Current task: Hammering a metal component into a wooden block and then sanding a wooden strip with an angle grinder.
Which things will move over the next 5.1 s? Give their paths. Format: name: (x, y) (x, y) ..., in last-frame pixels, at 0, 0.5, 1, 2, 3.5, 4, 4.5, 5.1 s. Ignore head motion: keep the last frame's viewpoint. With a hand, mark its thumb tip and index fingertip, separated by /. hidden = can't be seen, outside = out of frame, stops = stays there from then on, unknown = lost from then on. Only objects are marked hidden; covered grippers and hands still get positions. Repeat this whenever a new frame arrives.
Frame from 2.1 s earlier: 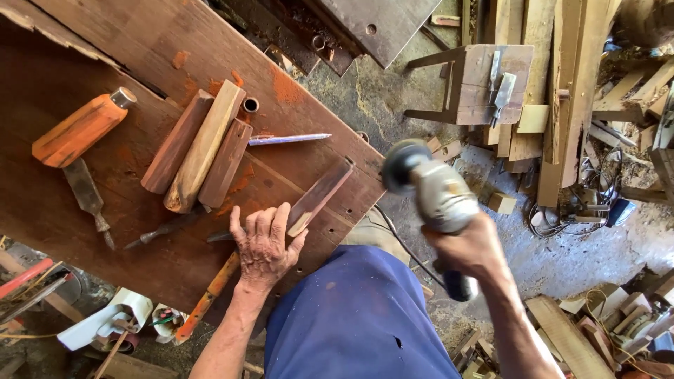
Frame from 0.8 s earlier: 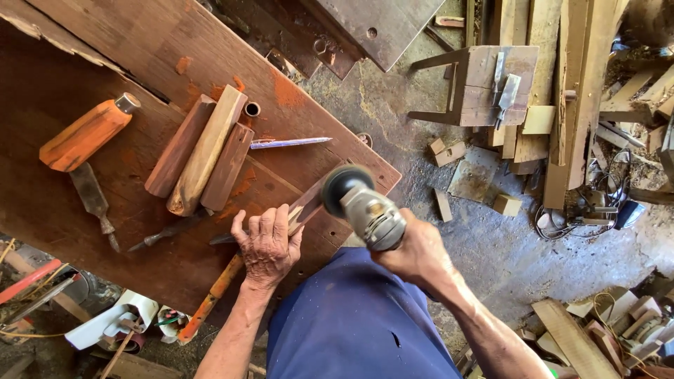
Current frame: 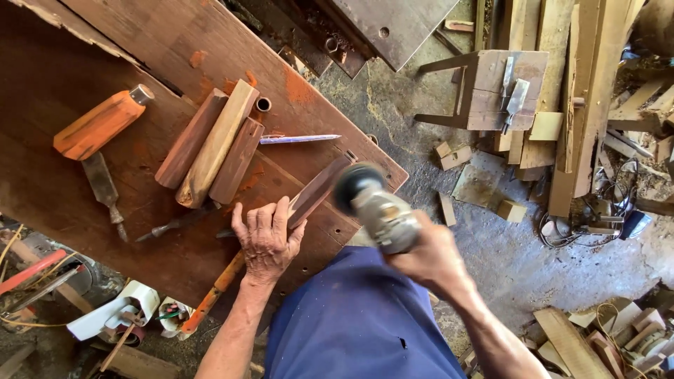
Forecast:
silver angle grinder: (383, 218) (374, 209) (380, 202) (384, 204) (408, 210) (358, 221) (381, 201) (353, 226)
dark reddish faceted wooden strip: (316, 193) (310, 200) (311, 198) (313, 195) (312, 189) (302, 202) (311, 192) (300, 201)
right hand: (376, 255)/(396, 228) (366, 248)/(393, 222) (370, 240)/(396, 215) (374, 242)/(398, 218) (389, 242)/(414, 217) (362, 255)/(380, 227) (369, 242)/(393, 220) (354, 260)/(378, 230)

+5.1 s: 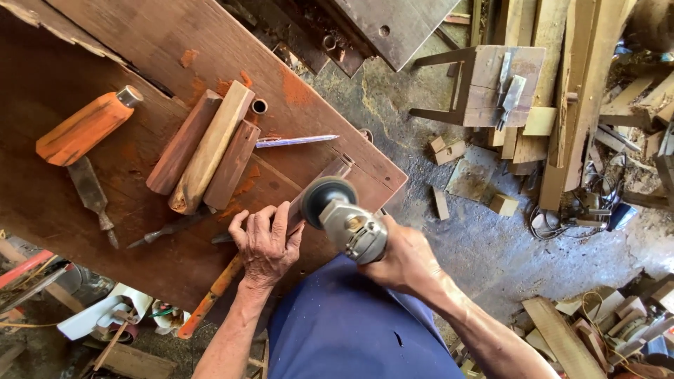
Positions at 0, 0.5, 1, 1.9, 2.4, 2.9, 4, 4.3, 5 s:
silver angle grinder: (353, 230) (350, 232) (379, 205) (353, 225) (357, 217) (434, 201) (358, 223) (451, 195) (339, 231)
dark reddish faceted wooden strip: (299, 205) (297, 207) (311, 199) (298, 204) (301, 202) (311, 198) (299, 207) (309, 197) (290, 207)
right hand: (354, 264)/(378, 233) (354, 267)/(377, 235) (373, 243)/(394, 221) (356, 259)/(374, 232) (356, 254)/(378, 225) (407, 238)/(427, 216) (357, 255)/(381, 231) (412, 232)/(430, 216) (349, 268)/(364, 236)

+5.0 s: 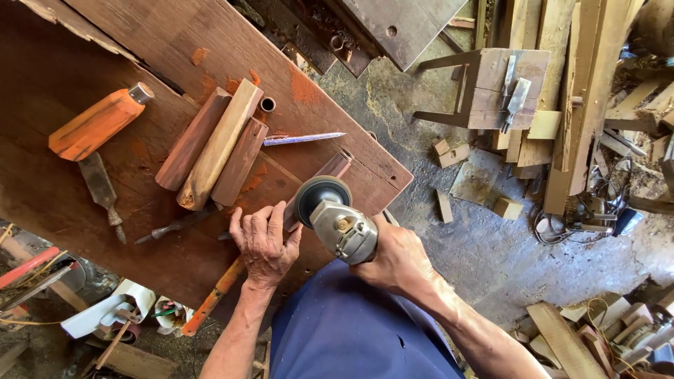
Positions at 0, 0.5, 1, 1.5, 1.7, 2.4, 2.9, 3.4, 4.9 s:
silver angle grinder: (344, 230) (370, 214) (348, 231) (346, 234) (376, 209) (516, 201) (522, 225) (523, 240) (347, 232)
dark reddish faceted wooden strip: (296, 205) (308, 197) (298, 206) (297, 206) (312, 196) (308, 211) (312, 246) (322, 307) (331, 184)
left hand: (304, 224)/(281, 202) (306, 224)/(282, 203) (308, 225)/(284, 203) (308, 228)/(285, 202) (309, 225)/(285, 202) (286, 240)/(275, 212) (303, 261)/(308, 226) (302, 301)/(309, 267) (302, 215)/(289, 199)
right hand: (354, 267)/(369, 235) (363, 250)/(387, 225) (357, 265)/(377, 234) (355, 268)/(375, 237) (371, 249)/(395, 222) (481, 224)/(496, 197) (494, 242)/(503, 228) (492, 254)/(504, 239) (346, 273)/(372, 244)

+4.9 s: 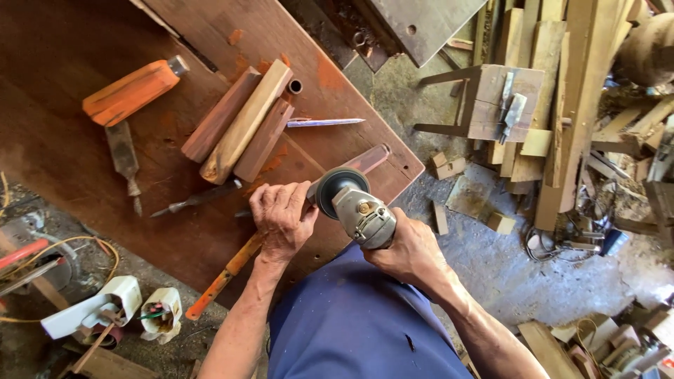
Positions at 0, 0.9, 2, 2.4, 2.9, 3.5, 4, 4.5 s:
silver angle grinder: (362, 216) (416, 189) (393, 196) (434, 190) (466, 189) (394, 189) (510, 214) (483, 243)
dark reddish faceted wooden strip: (348, 172) (338, 182) (336, 177) (342, 173) (340, 172) (333, 176) (360, 152) (336, 188)
left hand: (317, 202)/(307, 183) (320, 204)/(306, 185) (325, 199)/(308, 176) (327, 199)/(310, 176) (327, 200)/(308, 175) (325, 200)/(309, 176) (374, 169)/(362, 146) (317, 213)/(312, 194)
right hand: (361, 253)/(385, 230) (401, 228)/(419, 210) (386, 231)/(406, 211) (408, 224)/(424, 207) (435, 221)/(448, 208) (386, 225)/(406, 206) (467, 225)/(486, 218) (452, 262)/(466, 253)

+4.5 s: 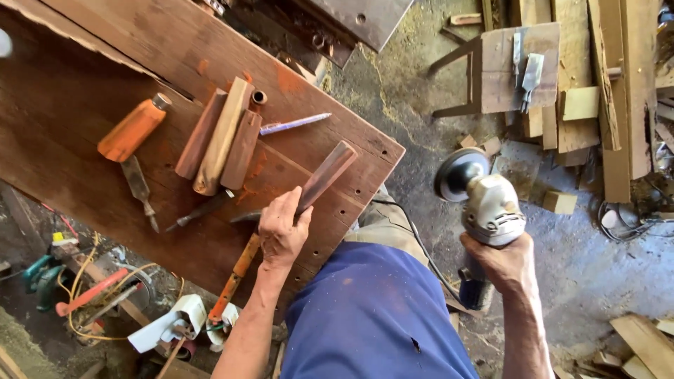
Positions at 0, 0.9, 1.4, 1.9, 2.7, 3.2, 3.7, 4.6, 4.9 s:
silver angle grinder: (490, 214) (348, 210) (355, 214) (359, 210) (434, 163) (356, 213) (368, 196) (395, 171) (362, 211)
right hand: (458, 239)/(475, 228) (347, 243)/(375, 219) (356, 248)/(382, 222) (359, 244)/(386, 217) (402, 203)/(422, 185) (354, 248)/(380, 215) (361, 233)/(388, 205) (375, 215)/(399, 191) (360, 244)/(386, 216)

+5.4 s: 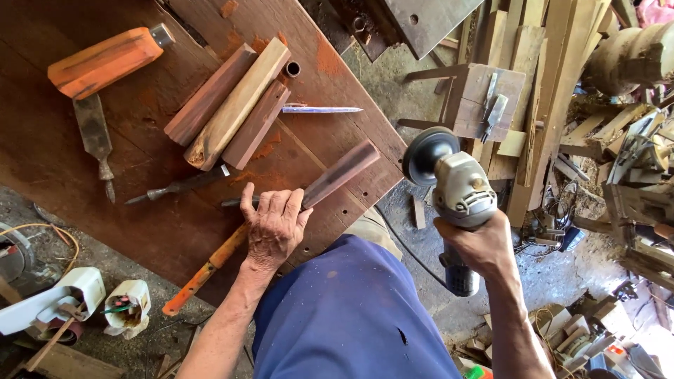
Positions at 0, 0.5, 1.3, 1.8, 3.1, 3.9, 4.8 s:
silver angle grinder: (460, 192) (362, 218) (400, 190) (409, 189) (370, 207) (369, 208) (358, 215)
dark reddish faceted wooden strip: (336, 177) (329, 172) (334, 175) (334, 177) (325, 173) (321, 168) (323, 162)
right hand: (422, 223)/(440, 208) (356, 256)/(382, 225) (375, 231)/(402, 209) (387, 230)/(410, 208) (367, 241)/(388, 215) (365, 245)/(387, 216) (358, 250)/(384, 219)

